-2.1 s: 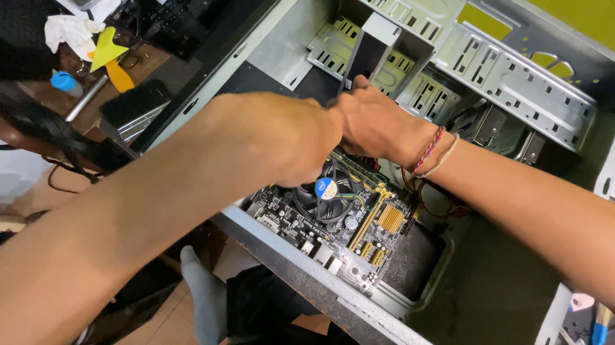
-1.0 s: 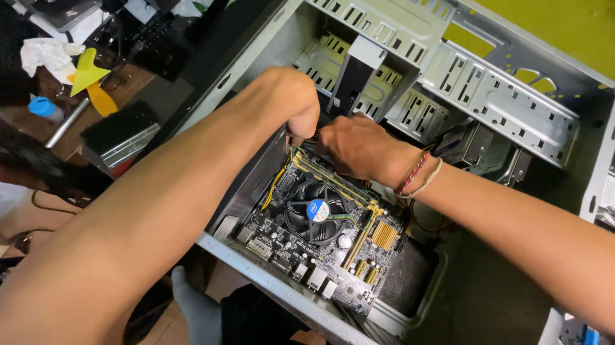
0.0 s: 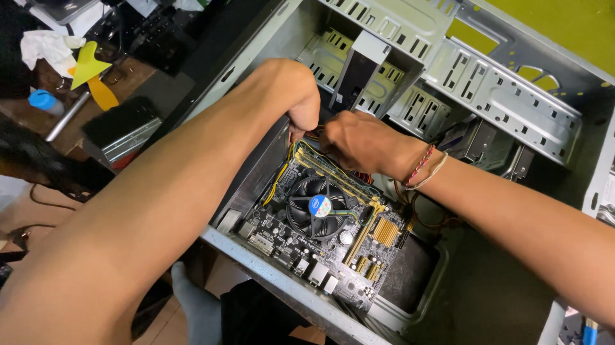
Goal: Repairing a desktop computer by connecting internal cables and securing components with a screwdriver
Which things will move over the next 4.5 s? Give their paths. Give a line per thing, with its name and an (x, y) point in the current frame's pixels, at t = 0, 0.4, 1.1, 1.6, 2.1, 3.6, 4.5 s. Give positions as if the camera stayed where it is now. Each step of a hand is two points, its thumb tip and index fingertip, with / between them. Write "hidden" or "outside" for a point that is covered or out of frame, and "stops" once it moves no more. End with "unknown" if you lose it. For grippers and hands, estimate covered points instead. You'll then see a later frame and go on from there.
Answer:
left hand: (289, 138)/(283, 143) (300, 115)/(292, 114) (301, 192)/(299, 194) (290, 198)/(285, 197) (286, 204)/(280, 215) (273, 224)/(277, 228) (275, 214)/(277, 222)
right hand: (344, 160)/(330, 149) (341, 163)/(337, 141) (333, 165)/(331, 145) (332, 164)/(329, 142) (332, 153)/(337, 150) (336, 162)/(333, 140) (333, 148)/(334, 146)

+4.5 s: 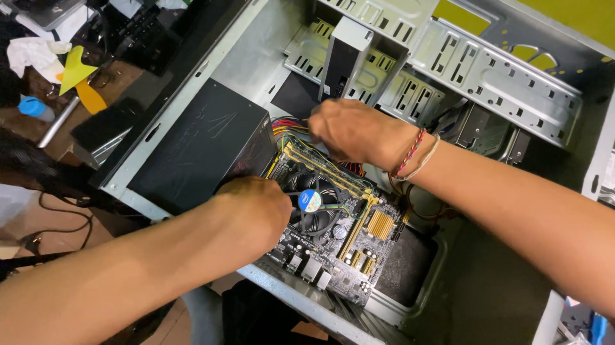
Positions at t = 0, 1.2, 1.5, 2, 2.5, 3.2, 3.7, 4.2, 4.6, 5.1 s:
bundle of multicolored power cables: (301, 128) (316, 128) (338, 125) (341, 128) (341, 132) (340, 133) (336, 135) (335, 136) (332, 134) (337, 128)
left hand: (260, 209)/(264, 217) (304, 100)/(301, 121) (325, 130)/(307, 121) (326, 131)/(309, 116) (325, 141)/(316, 121) (327, 131)/(313, 118) (333, 127)/(322, 131) (329, 124)/(320, 131) (320, 119)/(317, 125) (324, 117)/(320, 126)
right hand: (315, 140)/(317, 139) (357, 129)/(328, 123) (358, 116)/(351, 115) (352, 113)/(358, 122) (358, 123)/(354, 107) (355, 123)/(357, 128) (358, 138)/(363, 135) (354, 149)/(360, 141) (353, 148)/(358, 143) (345, 110)/(351, 119)

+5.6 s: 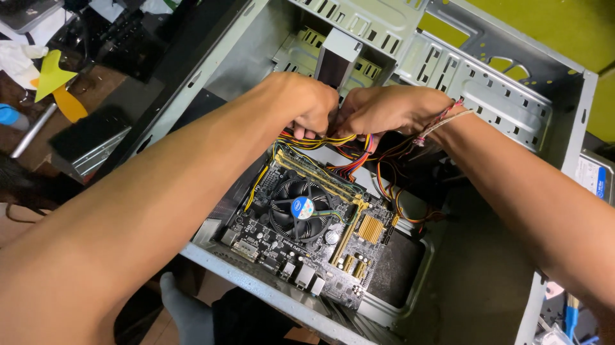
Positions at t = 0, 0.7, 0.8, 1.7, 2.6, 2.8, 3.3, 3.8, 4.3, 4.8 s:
bundle of multicolored power cables: (332, 141) (335, 141) (336, 139) (337, 132) (322, 133) (322, 135) (338, 136) (349, 130) stops
left hand: (316, 131)/(305, 137) (322, 151)/(304, 143) (322, 148)/(306, 141) (319, 144)/(307, 140) (324, 141)/(307, 138) (321, 142)/(306, 139) (326, 144)/(311, 140) (322, 141)/(320, 140) stops
right hand: (339, 134)/(349, 145) (347, 133)/(356, 144) (344, 135)/(349, 147) (337, 132)/(341, 144) (353, 153)/(350, 150) (346, 155)/(339, 146) (363, 140)/(359, 142) (375, 114)/(352, 135) (343, 138)/(336, 154) (344, 143)/(345, 151)

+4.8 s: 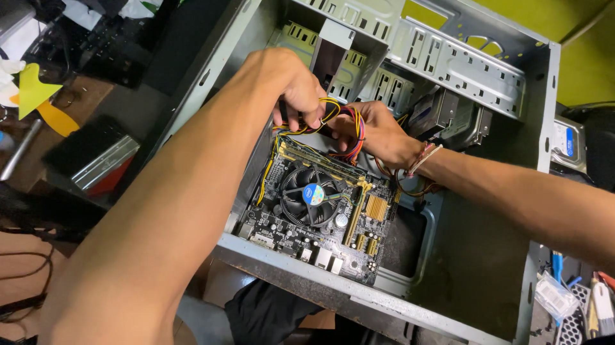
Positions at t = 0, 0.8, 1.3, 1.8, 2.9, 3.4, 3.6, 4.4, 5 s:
left hand: (310, 124)/(310, 123) (312, 124)/(312, 122) (308, 122)/(310, 123) (308, 127)/(310, 125) (311, 125)/(314, 123) (309, 125)/(313, 124) (310, 126)/(314, 124) (318, 129)/(315, 124) (300, 128)/(298, 132)
right hand: (333, 124)/(335, 133) (338, 121)/(335, 127) (338, 121)/(336, 121) (336, 130)/(331, 134) (340, 128)/(334, 129) (338, 126)/(329, 123) (339, 123)/(335, 124) (339, 130)/(333, 127) (340, 120)/(336, 118)

